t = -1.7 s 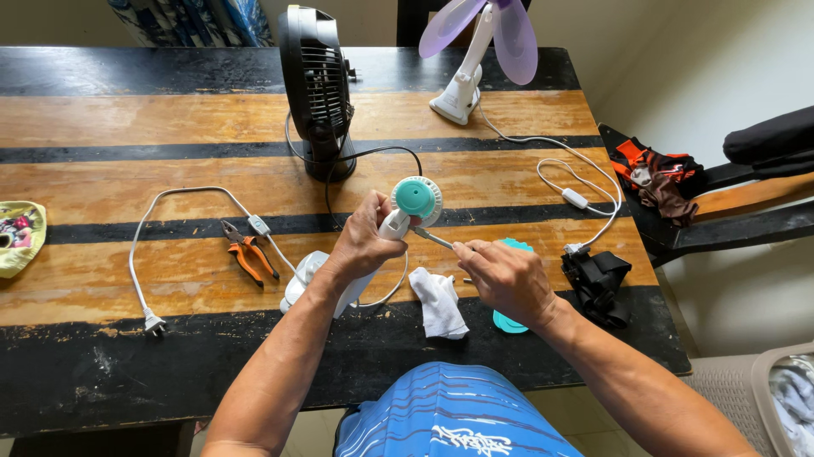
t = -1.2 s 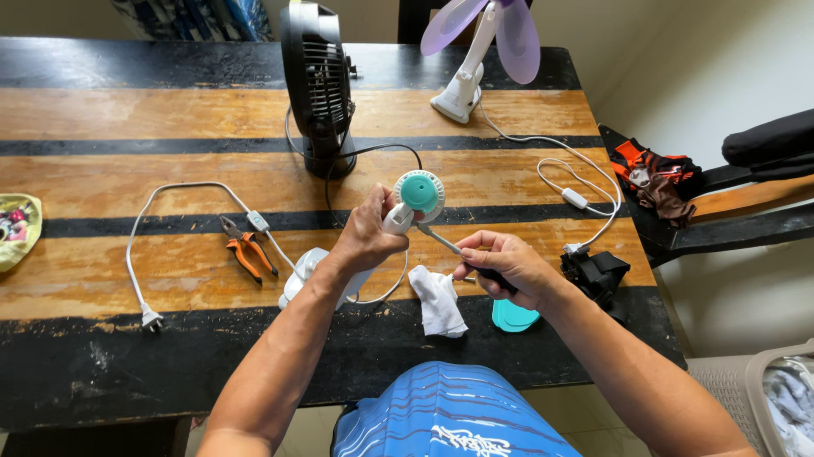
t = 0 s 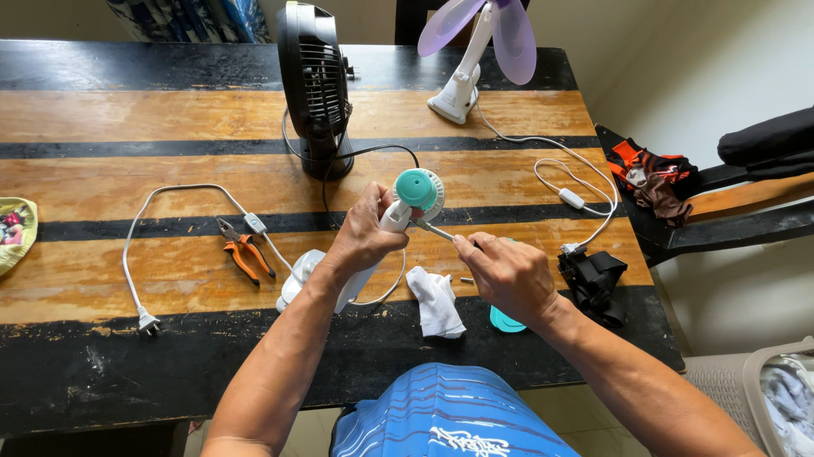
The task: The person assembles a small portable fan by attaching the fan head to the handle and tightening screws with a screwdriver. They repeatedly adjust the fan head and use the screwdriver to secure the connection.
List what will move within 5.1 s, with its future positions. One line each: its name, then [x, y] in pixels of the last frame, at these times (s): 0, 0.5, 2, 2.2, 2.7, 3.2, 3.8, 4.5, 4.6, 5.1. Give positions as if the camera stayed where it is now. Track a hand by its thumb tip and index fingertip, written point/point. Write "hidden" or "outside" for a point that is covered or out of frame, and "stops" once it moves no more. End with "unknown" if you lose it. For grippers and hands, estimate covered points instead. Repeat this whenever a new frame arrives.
small white and teal fan body: [407, 204] [407, 200] [410, 231] [409, 228] [410, 235] [419, 242] stops
black-handled screwdriver: [462, 242] [466, 255] [463, 264] [464, 265] [465, 271] [469, 279] [467, 270] [463, 269] [459, 271] [458, 263]
left hand: [405, 236]/[390, 208] [404, 233]/[389, 207] [407, 259]/[415, 226] [407, 255]/[409, 220] [410, 260]/[403, 219] [411, 272]/[414, 228] [420, 255]/[401, 237] [415, 253]/[405, 231] [415, 251]/[404, 229] [415, 250]/[412, 223]
right hand: [464, 258]/[459, 241] [471, 245]/[461, 247] [458, 277]/[450, 257] [459, 271]/[448, 258] [462, 285]/[455, 265] [460, 287]/[458, 273] [461, 280]/[459, 260] [454, 272]/[453, 259] [455, 272]/[449, 268] [449, 268]/[444, 253]

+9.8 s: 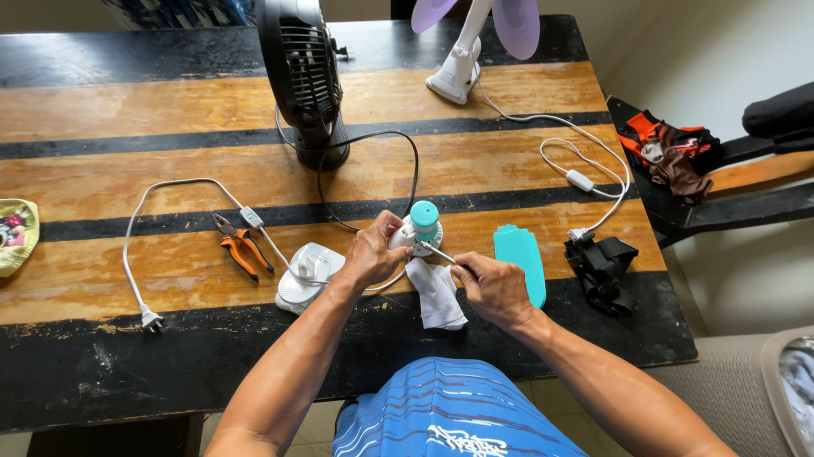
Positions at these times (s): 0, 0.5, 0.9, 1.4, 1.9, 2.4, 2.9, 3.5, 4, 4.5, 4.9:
small white and teal fan body: [416, 232] [410, 232] [412, 233] [410, 232] [410, 235] [412, 232] [414, 232] [413, 233] [396, 209] [421, 197] [439, 191]
black-handled screwdriver: [460, 265] [459, 270] [456, 272] [454, 269] [456, 278] [458, 269] [457, 273] [456, 271] [473, 264] [463, 246] [463, 260]
left hand: [412, 250]/[400, 228] [408, 246]/[394, 226] [410, 250]/[396, 227] [408, 251]/[394, 230] [407, 256]/[394, 232] [411, 252]/[398, 229] [410, 250]/[397, 227] [412, 252]/[397, 230] [393, 232]/[380, 216] [405, 230]/[407, 202] [423, 224]/[424, 195]
right hand: [453, 267]/[457, 260] [453, 269]/[459, 258] [450, 273]/[454, 266] [451, 274]/[456, 260] [456, 264]/[455, 270] [451, 270]/[456, 262] [452, 274]/[459, 263] [454, 265]/[454, 263] [471, 264]/[475, 261] [470, 253]/[466, 238] [463, 253]/[464, 225]

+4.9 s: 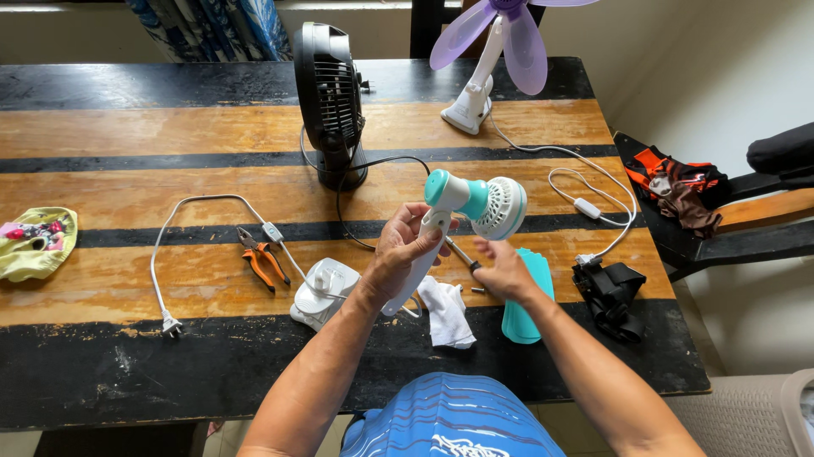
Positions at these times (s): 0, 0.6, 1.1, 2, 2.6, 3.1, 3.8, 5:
small white and teal fan body: [453, 204] [463, 207] [459, 193] [455, 187] [449, 199] [436, 193] [455, 195] [445, 187]
right hand: [473, 269]/[475, 242] [486, 219]/[506, 171] [482, 200]/[499, 150] [478, 209]/[505, 154] [479, 222]/[521, 117] [483, 241]/[509, 164] [472, 210]/[475, 176] [498, 211]/[507, 132]

